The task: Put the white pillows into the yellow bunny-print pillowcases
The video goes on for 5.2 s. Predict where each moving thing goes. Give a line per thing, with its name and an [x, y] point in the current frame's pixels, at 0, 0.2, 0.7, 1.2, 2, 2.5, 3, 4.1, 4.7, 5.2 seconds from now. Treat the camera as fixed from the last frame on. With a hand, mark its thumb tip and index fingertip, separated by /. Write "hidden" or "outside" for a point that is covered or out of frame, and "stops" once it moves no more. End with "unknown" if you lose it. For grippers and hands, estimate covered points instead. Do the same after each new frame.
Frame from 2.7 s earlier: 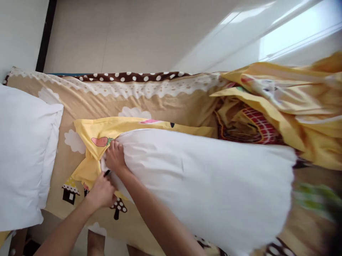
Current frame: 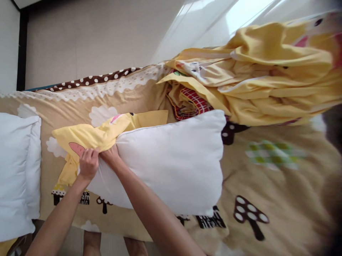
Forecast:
white pillow: [160, 164] [158, 164] [162, 162] [159, 162] [158, 161] [159, 161] [156, 164] [133, 181] [134, 178] [135, 181]
yellow bunny-print pillowcase: [99, 137] [96, 136] [89, 134] [88, 135] [86, 138] [84, 136] hidden [84, 140] [84, 148] [78, 152]
left hand: [94, 154]/[98, 149] [87, 153]/[88, 148] [86, 148]/[88, 150] [75, 173]/[73, 173] [86, 188]/[86, 187] [95, 183]/[93, 185] unknown
right hand: [95, 145]/[92, 139] [98, 158]/[98, 146] [103, 177]/[97, 158] [105, 175]/[100, 158] [104, 172]/[99, 159] [102, 163]/[98, 159] [100, 174]/[93, 171] [101, 159]/[103, 147] [94, 163]/[94, 165] [92, 169]/[91, 170]

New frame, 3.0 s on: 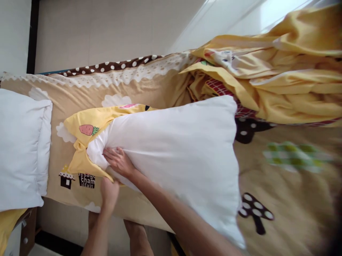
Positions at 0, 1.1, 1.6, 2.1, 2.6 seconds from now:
white pillow: [171, 153] [147, 167] [146, 165] [148, 168] [146, 163]
yellow bunny-print pillowcase: hidden [96, 126] [97, 133] [93, 135] [98, 132]
right hand: [110, 159]/[103, 156] [114, 144]/[117, 133] [106, 149]/[105, 150] [104, 153]/[102, 155] [112, 146]/[110, 139]

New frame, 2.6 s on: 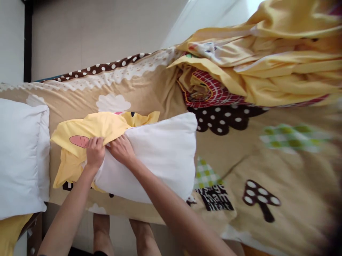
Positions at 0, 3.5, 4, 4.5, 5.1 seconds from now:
white pillow: [142, 158] [140, 187] [129, 205] [120, 214] [111, 219]
yellow bunny-print pillowcase: [94, 132] [138, 140] [139, 151] [121, 163] [120, 166]
left hand: [101, 143]/[104, 141] [97, 173]/[98, 164] [89, 216]/[91, 210] [101, 219]/[103, 198] [89, 213]/[94, 202]
right hand: [108, 144]/[106, 138] [121, 226]/[114, 211] [136, 231]/[127, 226] [132, 213]/[130, 204] [96, 233]/[95, 210]

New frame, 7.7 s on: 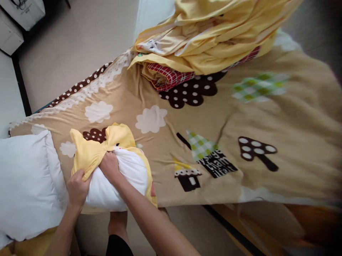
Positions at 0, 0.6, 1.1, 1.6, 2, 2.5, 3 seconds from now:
white pillow: [115, 179] [109, 189] [105, 197] [100, 168] [97, 149] [106, 135] [98, 152]
yellow bunny-print pillowcase: [104, 148] [107, 152] [116, 162] [119, 152] [116, 149] [115, 161] [90, 154]
left hand: [85, 172]/[84, 179] [78, 168]/[76, 164] [107, 160]/[109, 161] [92, 154]/[93, 154] [80, 135]/[73, 126] [92, 142]/[86, 139] [69, 164]/[74, 164]
right hand: [99, 158]/[98, 157] [111, 183]/[104, 174] [106, 195]/[99, 189] unknown

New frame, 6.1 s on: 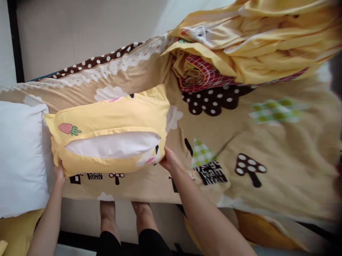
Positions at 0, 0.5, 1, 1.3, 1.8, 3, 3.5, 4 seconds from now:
white pillow: [111, 142] [107, 140] [109, 144] [110, 147] [111, 158] [107, 166] [108, 174] [116, 188]
yellow bunny-print pillowcase: [110, 129] [108, 133] [109, 136] [110, 138] [110, 148] [107, 158] [107, 166] [114, 178]
left hand: [60, 158]/[60, 159] [50, 157]/[54, 159] unknown
right hand: [161, 141]/[153, 147] [171, 158]/[180, 165] [209, 174]/[206, 173] [142, 167]/[136, 159] [162, 163]/[171, 169] [149, 164]/[149, 154] [172, 161]/[160, 145] [187, 179]/[168, 158]

